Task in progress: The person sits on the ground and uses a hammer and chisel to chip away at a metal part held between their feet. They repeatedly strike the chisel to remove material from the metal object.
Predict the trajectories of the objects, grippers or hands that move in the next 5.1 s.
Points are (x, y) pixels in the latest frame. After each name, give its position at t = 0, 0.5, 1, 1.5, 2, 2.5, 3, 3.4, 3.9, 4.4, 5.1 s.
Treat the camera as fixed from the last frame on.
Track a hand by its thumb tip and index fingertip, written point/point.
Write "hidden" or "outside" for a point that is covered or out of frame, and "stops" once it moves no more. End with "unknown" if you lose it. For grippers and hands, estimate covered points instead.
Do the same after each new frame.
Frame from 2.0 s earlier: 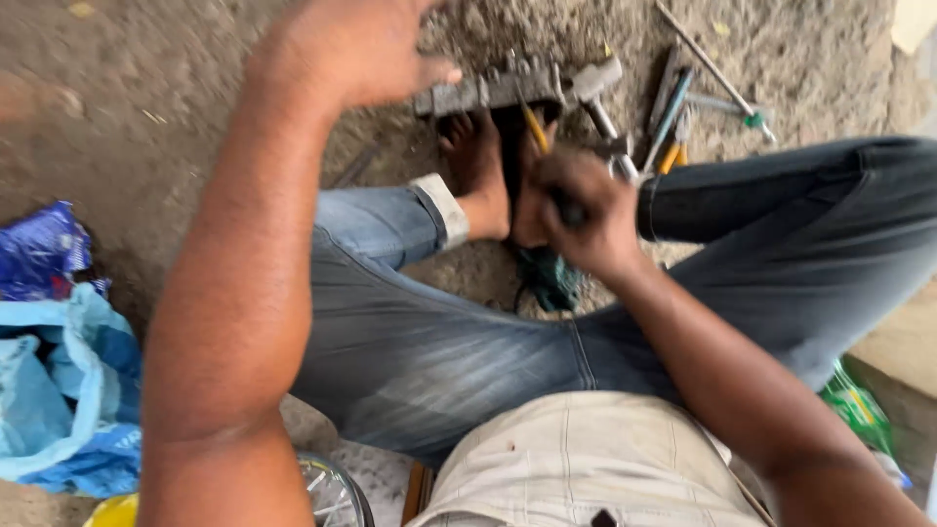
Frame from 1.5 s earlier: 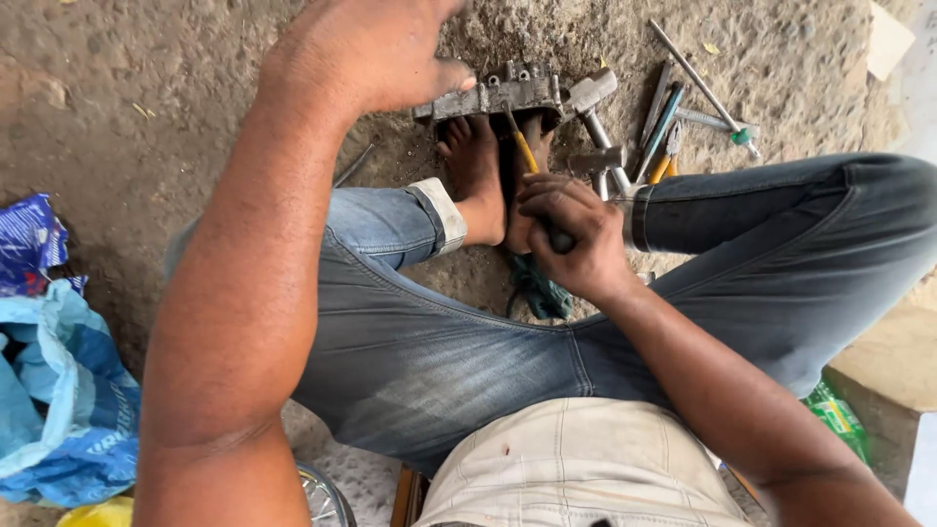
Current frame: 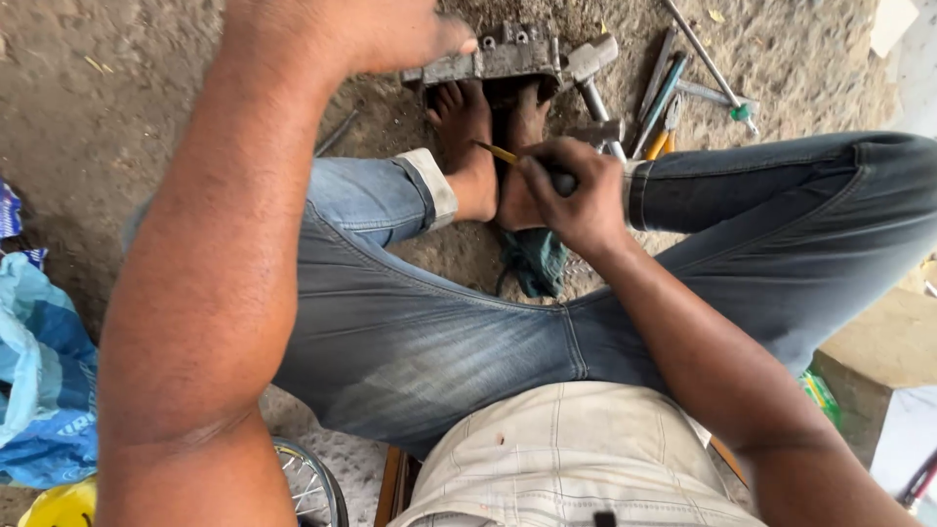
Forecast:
screwdriver with yellow shaft and green handle: (515, 160) (537, 137) (516, 135) (509, 176) (502, 154) (504, 145) (509, 170) (553, 151) (551, 134) (553, 137) (631, 119)
left hand: (469, 52)/(417, 31) (465, 55)/(414, 30) (470, 59)/(419, 31) (473, 68)/(438, 23) (468, 68)/(434, 15) (467, 72)/(431, 16) (465, 62)/(419, 26) (469, 51)/(425, 29) (472, 64)/(430, 23) (465, 75)/(437, 19) (460, 78)/(445, 7)
right hand: (527, 180)/(530, 173) (542, 167)/(549, 155) (524, 196)/(539, 178) (511, 190)/(532, 144) (517, 231)/(517, 199) (509, 205)/(517, 186) (524, 215)/(539, 169) (583, 180)/(581, 155) (578, 176)/(585, 155) (579, 179)/(590, 165) (659, 142)/(667, 130)

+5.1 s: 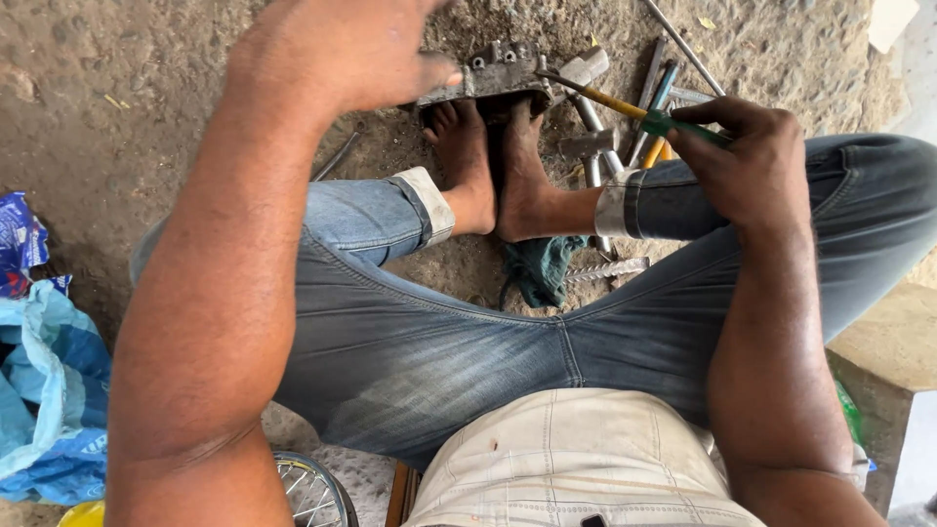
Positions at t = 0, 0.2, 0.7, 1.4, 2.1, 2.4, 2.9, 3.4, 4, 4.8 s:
screwdriver with yellow shaft and green handle: (632, 111) (608, 120) (607, 174) (605, 179) (596, 167) (599, 169) (589, 184) (582, 180) (584, 182) (577, 177)
left hand: (454, 80)/(437, 11) (453, 91)/(439, 14) (584, 161)/(603, 127) (587, 159)/(572, 148) (578, 149)/(573, 141) (588, 149)/(583, 139) (562, 156)/(565, 146) (545, 165)/(569, 153) (559, 194)/(558, 160) (557, 158)/(556, 158)
right hand: (662, 133)/(669, 120) (639, 150)/(655, 137) (614, 200)/(615, 159) (622, 189)/(620, 157) (619, 192)/(623, 158) (618, 196)/(620, 161) (599, 196)/(618, 168) (596, 197)/(609, 168) (595, 198)/(606, 171) (587, 189)/(603, 169)

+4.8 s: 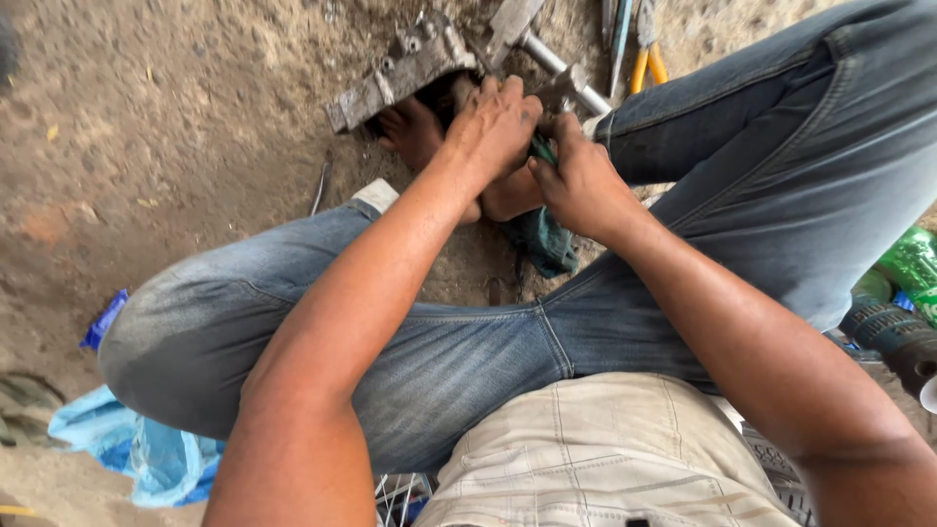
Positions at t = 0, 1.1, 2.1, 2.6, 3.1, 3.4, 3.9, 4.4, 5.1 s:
screwdriver with yellow shaft and green handle: (537, 145) (537, 151) (522, 147) (514, 145) (516, 147) (519, 137) (517, 145) (515, 129) (523, 143)
left hand: (520, 125)/(521, 123) (519, 135)/(525, 124) (512, 126)/(531, 109) (508, 108)/(510, 102) (505, 112)/(505, 106) (511, 103)/(511, 104) (506, 114)/(502, 106) (515, 104)/(514, 96) (504, 115)/(501, 113)
right hand: (535, 167)/(553, 134) (545, 192)/(563, 154) (511, 209)/(522, 189) (507, 184)/(516, 150) (509, 179)/(519, 145) (501, 174)/(515, 141) (505, 177)/(515, 142) (506, 156)/(518, 130) (524, 174)/(528, 145)

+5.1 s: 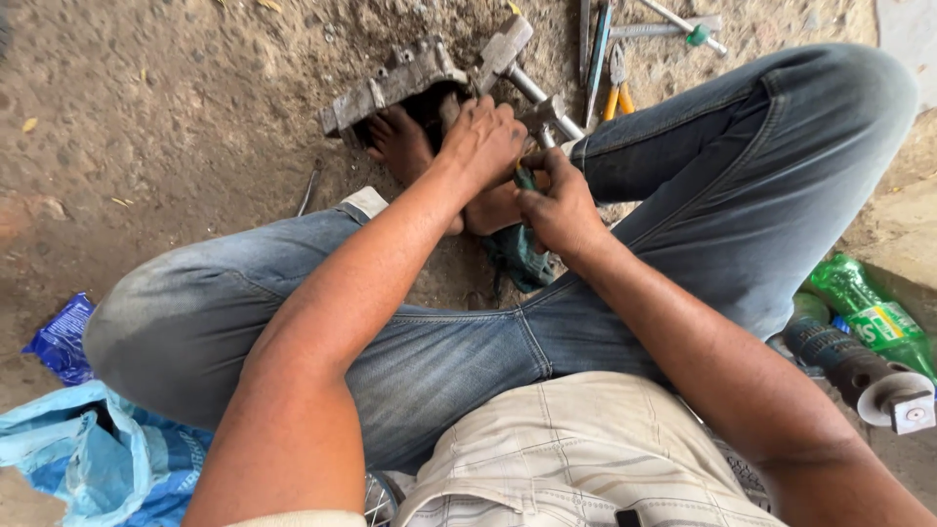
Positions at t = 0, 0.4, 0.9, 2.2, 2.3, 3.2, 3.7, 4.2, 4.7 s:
screwdriver with yellow shaft and green handle: (520, 173) (507, 170) (504, 166) (512, 150) (510, 153) (519, 146) stops
grey metal engine casing: (389, 85) (389, 85) (389, 85) (388, 68) (385, 72) (414, 99) (413, 93) (435, 78) (416, 92)
left hand: (500, 146)/(495, 144) (496, 140)/(494, 141) (493, 129)/(497, 129) (435, 127)/(415, 87) (434, 122)/(416, 89) (410, 123)/(432, 115) (409, 124)/(433, 112) (405, 97)/(426, 82) (430, 90)/(439, 73)
right hand: (525, 201)/(529, 175) (500, 195)/(528, 161) (509, 197)/(530, 161) (511, 194)/(526, 162) (512, 197)/(526, 164) (515, 189)/(531, 157) (515, 185)/(531, 154) (518, 182)/(534, 151) (520, 177)/(536, 146)

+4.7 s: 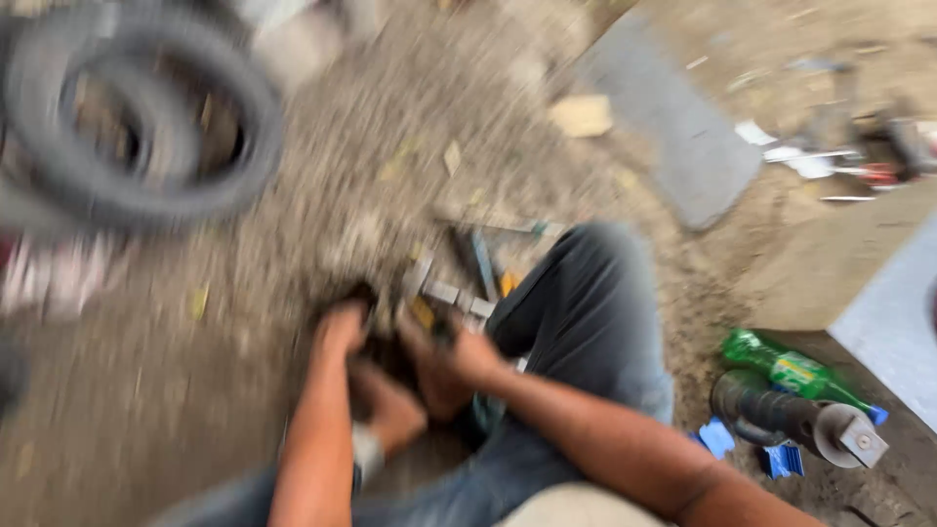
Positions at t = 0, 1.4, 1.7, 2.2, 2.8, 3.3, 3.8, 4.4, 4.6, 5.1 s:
screwdriver with yellow shaft and green handle: (427, 316) (432, 322) (429, 317) (429, 316) (423, 335) (422, 336) (414, 328) (415, 322) (418, 323) (424, 325)
grey metal engine casing: (346, 310) (327, 320) stops
left hand: (358, 306)/(362, 292) (406, 310)/(403, 311) (405, 312)/(402, 307) (402, 314)/(400, 307) (402, 320)/(400, 327) (403, 330)/(405, 322) (404, 333)/(411, 320) (397, 322)/(398, 318) (400, 310)/(401, 305) (399, 318)/(391, 314)
right hand: (437, 338)/(441, 313) (422, 330)/(418, 304) (429, 331)/(425, 306) (427, 331)/(421, 304) (417, 351)/(420, 321) (425, 356)/(422, 330) (429, 356)/(427, 327) (421, 351)/(422, 321) (411, 339)/(427, 318) (418, 335)/(414, 317)

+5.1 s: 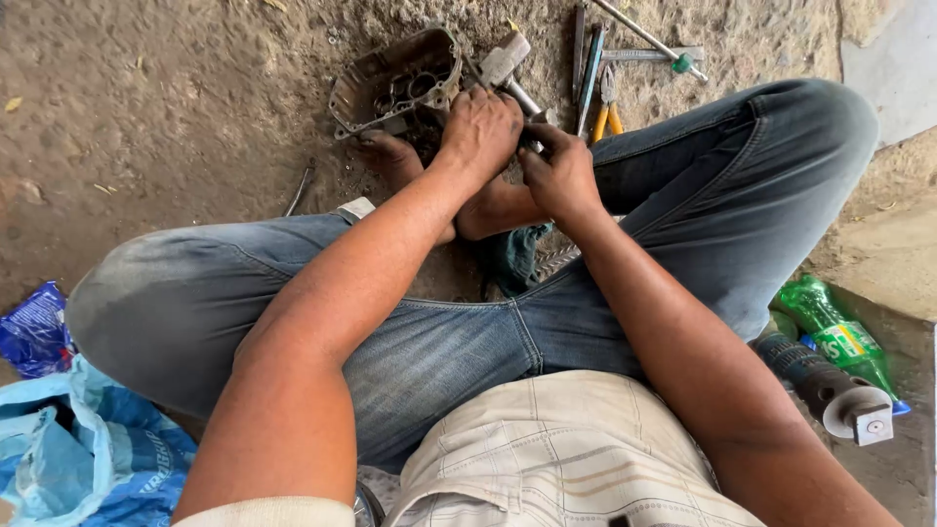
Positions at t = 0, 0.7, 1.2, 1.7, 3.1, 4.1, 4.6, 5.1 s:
screwdriver with yellow shaft and green handle: (527, 143) (510, 106) (511, 133) (512, 148) (487, 116) (453, 128) (475, 137) (479, 121)
grey metal engine casing: (395, 86) (411, 73) (428, 86) (428, 108) (395, 54) stops
left hand: (496, 121)/(487, 112) (477, 98)/(494, 73) (440, 124)/(429, 91) (445, 135)/(431, 101) (409, 73)/(415, 42) (472, 247)/(450, 145) (448, 167)/(412, 98) unknown
right hand: (522, 153)/(524, 126) (517, 146)/(514, 121) (526, 181)/(525, 149) (512, 177)/(518, 144) (497, 154)/(499, 115) (454, 152)/(460, 134) (489, 174)/(486, 142) (488, 165)/(488, 137)

